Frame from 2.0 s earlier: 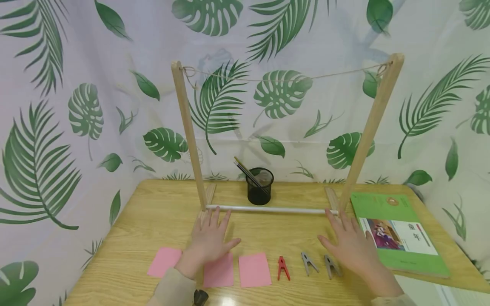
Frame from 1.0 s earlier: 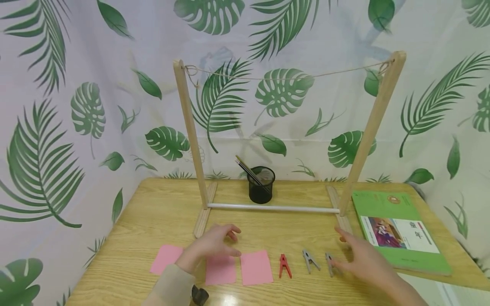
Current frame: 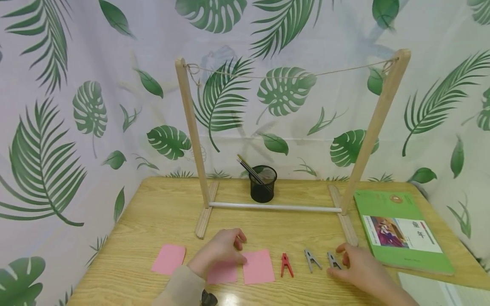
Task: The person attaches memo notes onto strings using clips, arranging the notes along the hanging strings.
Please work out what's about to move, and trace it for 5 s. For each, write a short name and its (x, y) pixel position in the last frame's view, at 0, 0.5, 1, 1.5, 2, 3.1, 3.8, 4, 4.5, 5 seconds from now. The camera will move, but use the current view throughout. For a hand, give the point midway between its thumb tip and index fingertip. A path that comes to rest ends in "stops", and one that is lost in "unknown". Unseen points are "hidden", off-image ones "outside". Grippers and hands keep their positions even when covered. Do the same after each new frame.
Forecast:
pink memo note: (258, 267) (258, 267) (258, 266) (257, 268) (258, 266) (256, 241) (249, 219) (246, 213) (243, 208) (239, 202)
gray clothespin: (334, 262) (334, 261) (335, 262) (338, 259) (337, 253) (333, 231) (332, 211) (334, 205) (332, 192) (328, 181)
left hand: (254, 244) (253, 246) (252, 250) (251, 250) (253, 245) (253, 222) (245, 205) (242, 200) (239, 193) (235, 187)
right hand: (331, 253) (330, 255) (334, 257) (337, 254) (337, 247) (334, 227) (333, 204) (336, 198) (332, 188) (328, 177)

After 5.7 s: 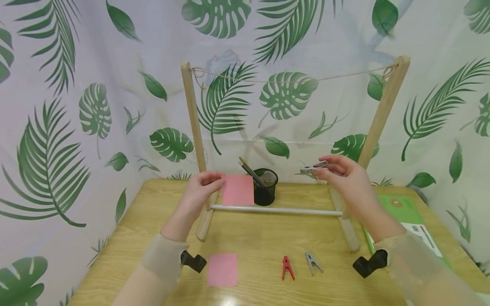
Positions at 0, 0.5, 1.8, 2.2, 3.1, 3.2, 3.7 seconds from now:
pink memo note: (238, 190) (236, 181) (237, 151) (236, 141) (237, 125) (237, 124) (238, 119)
gray clothespin: (313, 169) (306, 138) (294, 94) (281, 80) (263, 65) (261, 63) (247, 64)
left hand: (235, 176) (233, 166) (233, 139) (231, 130) (231, 115) (231, 113) (233, 108)
right hand: (319, 163) (311, 137) (302, 97) (289, 85) (267, 66) (264, 65) (251, 64)

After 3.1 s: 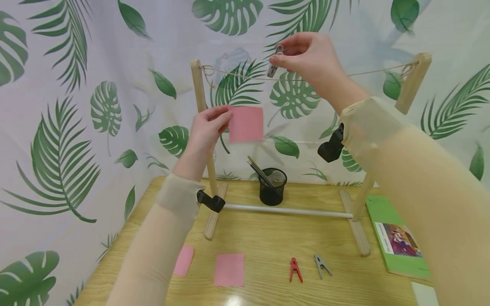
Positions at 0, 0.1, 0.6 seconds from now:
gray clothespin: (275, 62) (273, 61) (258, 62)
right hand: (279, 64) (276, 63) (262, 62)

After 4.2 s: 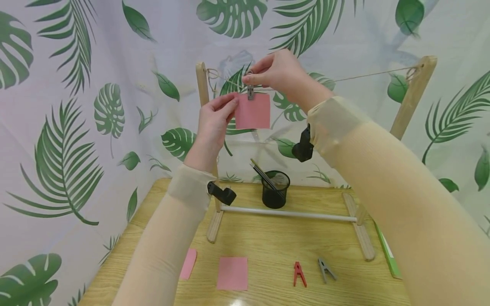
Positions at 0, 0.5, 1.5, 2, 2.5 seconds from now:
right hand: (253, 84) (254, 81) (256, 78) (256, 76) (257, 72)

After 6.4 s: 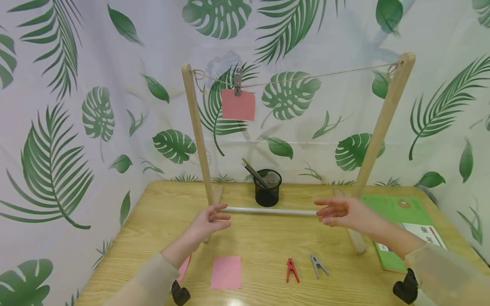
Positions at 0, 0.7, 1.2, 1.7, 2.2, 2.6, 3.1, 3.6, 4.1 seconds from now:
left hand: (237, 209) (234, 221) (236, 230) (233, 234) (230, 239) (230, 246) stops
right hand: (320, 206) (320, 225) (320, 237) (321, 244) (321, 251) stops

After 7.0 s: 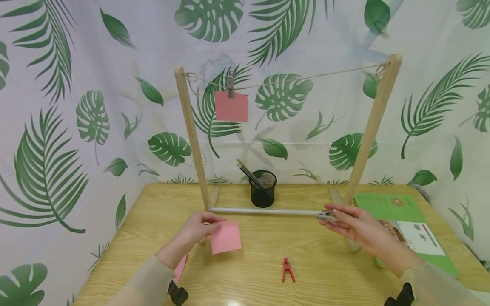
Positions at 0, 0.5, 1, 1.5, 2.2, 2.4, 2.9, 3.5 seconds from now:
pink memo note: (226, 237) (227, 233) (229, 228) (236, 216) (245, 197) (248, 194) (254, 189) (259, 175)
gray clothespin: (327, 217) (324, 215) (326, 210) (327, 199) (329, 175) (329, 168) (326, 155) (320, 129)
left hand: (233, 217) (234, 214) (238, 208) (240, 199) (248, 183) (250, 181) (256, 174) (258, 160)
right hand: (330, 204) (327, 204) (325, 202) (329, 190) (333, 168) (333, 162) (331, 152) (326, 126)

